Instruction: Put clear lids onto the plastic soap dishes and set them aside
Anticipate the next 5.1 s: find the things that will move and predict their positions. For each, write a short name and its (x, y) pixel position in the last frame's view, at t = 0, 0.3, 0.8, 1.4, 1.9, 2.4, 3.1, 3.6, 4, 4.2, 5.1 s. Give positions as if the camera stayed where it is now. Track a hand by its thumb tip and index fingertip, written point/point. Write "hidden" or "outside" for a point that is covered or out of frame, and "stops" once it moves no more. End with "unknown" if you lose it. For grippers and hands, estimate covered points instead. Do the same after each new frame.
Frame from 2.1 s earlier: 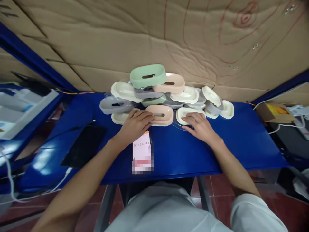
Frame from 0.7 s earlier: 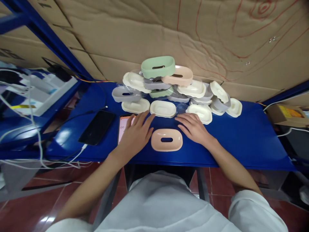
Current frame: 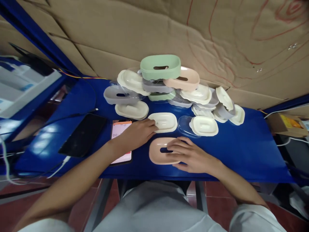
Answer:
pink slotted soap dish: (165, 151) (184, 142) (167, 134) (165, 136) (158, 140) (162, 140) (166, 135) (165, 136) (165, 137) (165, 137) (232, 141)
cream oval tray: (163, 122) (165, 132) hidden hidden hidden hidden hidden hidden hidden hidden hidden
cream oval tray: (204, 126) (204, 126) (204, 126) (204, 126) (204, 126) (210, 131) (202, 135) stops
clear lid with sticker: (187, 126) (187, 126) (187, 126) (187, 126) (183, 130) (186, 129) (169, 134) (167, 133) (166, 133) (166, 134) (234, 139)
left hand: (154, 131)/(157, 132) (152, 142)/(154, 145) (159, 145)/(166, 143) (156, 146)/(160, 144) (146, 150)/(151, 152) (153, 149)/(156, 149) (162, 147)/(168, 128) (160, 149)/(166, 128) (161, 149)/(169, 125) (162, 148)/(170, 125) (158, 140)/(167, 123)
right hand: (173, 166)/(165, 159) (196, 154)/(192, 143) (174, 148)/(167, 145) (176, 149)/(170, 136) (180, 144)/(180, 125) (184, 137)/(185, 120) (169, 150)/(165, 134) (171, 145)/(163, 139) (170, 147)/(163, 137) (170, 147)/(166, 135) (228, 154)/(242, 144)

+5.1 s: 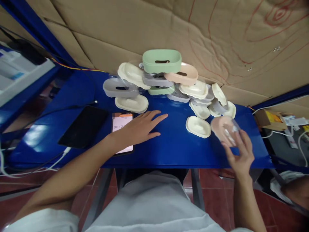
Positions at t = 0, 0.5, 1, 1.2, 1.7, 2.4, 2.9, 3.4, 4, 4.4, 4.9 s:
pink slotted soap dish: (225, 131) (235, 133) stops
pink slotted soap dish: (182, 74) (182, 74) (182, 74) (182, 74) (182, 74) (179, 73) (205, 100) (182, 122) (170, 123) (170, 126) (169, 127)
cream oval tray: (198, 127) (199, 127) (180, 122) (183, 122) (183, 122) (183, 122) (183, 122) (183, 122) (170, 133) hidden hidden
cream oval tray: (131, 103) (132, 102) (151, 111) (153, 115) (153, 115) (153, 116) (156, 118) (154, 113) (150, 108) stops
cream oval tray: (194, 90) (194, 90) (194, 90) (194, 90) (194, 90) (194, 90) (194, 90) (194, 90) (194, 90) (193, 87) (190, 118)
clear lid with sticker: (226, 130) (237, 131) stops
clear lid with sticker: hidden hidden hidden hidden hidden hidden (193, 84) (193, 84) (193, 84) (192, 84) (179, 116)
left hand: (158, 131)/(167, 116) (153, 120)/(154, 111) (161, 130)/(169, 122) (161, 129)/(169, 122) (155, 125)/(163, 120) (154, 125)/(160, 120) (152, 125)/(161, 114) (155, 121)/(160, 117) (159, 133)/(163, 132) (161, 135)/(163, 134) (158, 131)/(167, 117)
right hand: (221, 144)/(233, 134) (207, 137)/(208, 128) (184, 125)/(178, 120) (204, 114)/(199, 108) (209, 109)/(205, 101) (183, 85)/(183, 74) (210, 114)/(208, 105) (188, 133)/(184, 126) (173, 137)/(170, 130) (192, 95)/(196, 79) (185, 126)/(187, 113)

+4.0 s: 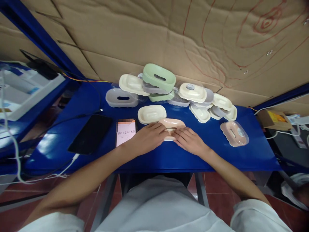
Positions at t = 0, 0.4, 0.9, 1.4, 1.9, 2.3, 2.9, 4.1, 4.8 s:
pink slotted soap dish: (171, 128) (171, 131) (170, 131) (169, 132) (220, 124) (256, 140) stops
cream oval tray: (152, 115) (152, 115) (152, 115) (152, 115) (153, 114) (156, 119) (162, 128) (162, 128) (156, 120)
cream oval tray: (193, 93) (191, 92) (190, 122) (193, 127) (193, 127) (193, 127) (184, 125) (183, 124) (187, 128)
clear lid with sticker: (192, 90) (190, 89) (179, 120) (169, 129) (223, 123) (258, 138) (255, 137) stops
left hand: (161, 137)/(164, 136) (162, 140)/(164, 138) (160, 136)/(167, 122) (160, 137)/(167, 127) (159, 130)/(161, 120) (155, 133)/(157, 128) (154, 136)/(159, 136) (153, 135)/(157, 136) (155, 131)/(162, 125)
right hand: (174, 141)/(172, 134) (191, 100)/(194, 84) (186, 130)/(187, 117) (177, 142)/(174, 129) (211, 145)/(216, 132) (250, 144)/(256, 134) (183, 116)/(181, 108) (180, 123)/(182, 119) (207, 109)/(204, 103)

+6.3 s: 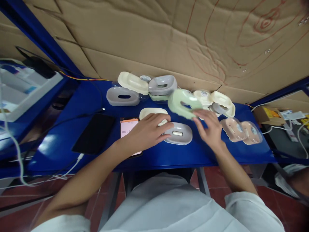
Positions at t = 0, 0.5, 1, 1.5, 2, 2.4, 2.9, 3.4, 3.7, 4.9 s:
green slotted soap dish: (185, 104) (179, 131) (187, 125) (194, 119) stops
grey slotted soap dish: (178, 133) (179, 135) (180, 136) (179, 136) (178, 136) (178, 139) (177, 140) (180, 144) (182, 150) (186, 154)
clear lid with sticker: hidden (180, 93) (180, 93) (181, 96) (202, 114) (179, 136) (178, 138) (180, 142) (182, 147) (187, 151)
left hand: (168, 135)/(171, 128) (167, 140)/(168, 136) (170, 143)/(178, 124) (167, 144)/(169, 141) (166, 141)/(173, 134) (166, 142)/(175, 133) (165, 145)/(171, 139) (171, 153)/(172, 137) (174, 156)/(174, 141) (174, 157)/(174, 142)
right hand: (193, 119)/(188, 112) (183, 145)/(182, 139) (193, 137)/(193, 134) (182, 102)/(183, 90) (202, 113)/(203, 111) (181, 152)/(179, 139) (182, 151)/(175, 142) (179, 153)/(173, 144) (178, 158)/(174, 147) (184, 159)/(183, 146)

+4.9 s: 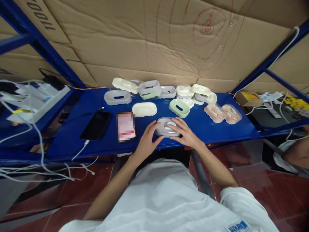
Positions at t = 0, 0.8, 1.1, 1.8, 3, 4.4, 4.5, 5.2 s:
green slotted soap dish: (179, 108) (179, 108) (179, 108) (159, 125) (160, 126) (161, 129) (161, 129) (206, 105)
grey slotted soap dish: (168, 128) (245, 120) stops
cream oval tray: (144, 110) (152, 115) (156, 127) (160, 131) hidden hidden hidden hidden
clear lid with sticker: (168, 126) (245, 118) stops
clear lid with sticker: (135, 82) (135, 82) (135, 82) (135, 82) (133, 83) (162, 126) (162, 126) (208, 103)
left hand: (163, 136)/(161, 124) (159, 127)/(160, 119) (160, 135)/(164, 128) (157, 135)/(159, 126) (158, 136)/(160, 130) (160, 138)/(154, 121) (160, 138)/(155, 122) (159, 136)/(158, 124)
right hand: (171, 138)/(168, 126) (240, 119)/(251, 116) (206, 114)/(207, 105) (167, 131)/(159, 128) (132, 86)/(132, 78) (167, 138)/(160, 127) (167, 141)/(161, 128) (204, 116)/(209, 105)

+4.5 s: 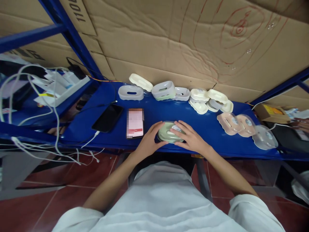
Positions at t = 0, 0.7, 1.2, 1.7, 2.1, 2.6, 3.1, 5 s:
green slotted soap dish: (170, 132) (224, 114) (248, 122) stops
grey slotted soap dish: (163, 90) (163, 90) (163, 90) (164, 89) (172, 108) (191, 119) (173, 133) (190, 123)
cream oval tray: (141, 82) (141, 82) (141, 82) (141, 82) (145, 84) (162, 119) hidden hidden
clear lid with sticker: (172, 130) (227, 112) (250, 121) stops
left hand: (168, 141)/(166, 123) (167, 139)/(168, 126) (167, 139)/(169, 134) (162, 127)/(165, 121) (140, 89)/(140, 83) (154, 125)/(155, 121) (166, 143)/(171, 138) (165, 142)/(164, 125)
right hand: (175, 145)/(170, 131) (219, 126)/(227, 114) (227, 115)/(233, 107) (165, 96)/(166, 85) (177, 116)/(177, 109) (194, 129)/(193, 120) (178, 145)/(174, 136) (194, 136)/(198, 120)

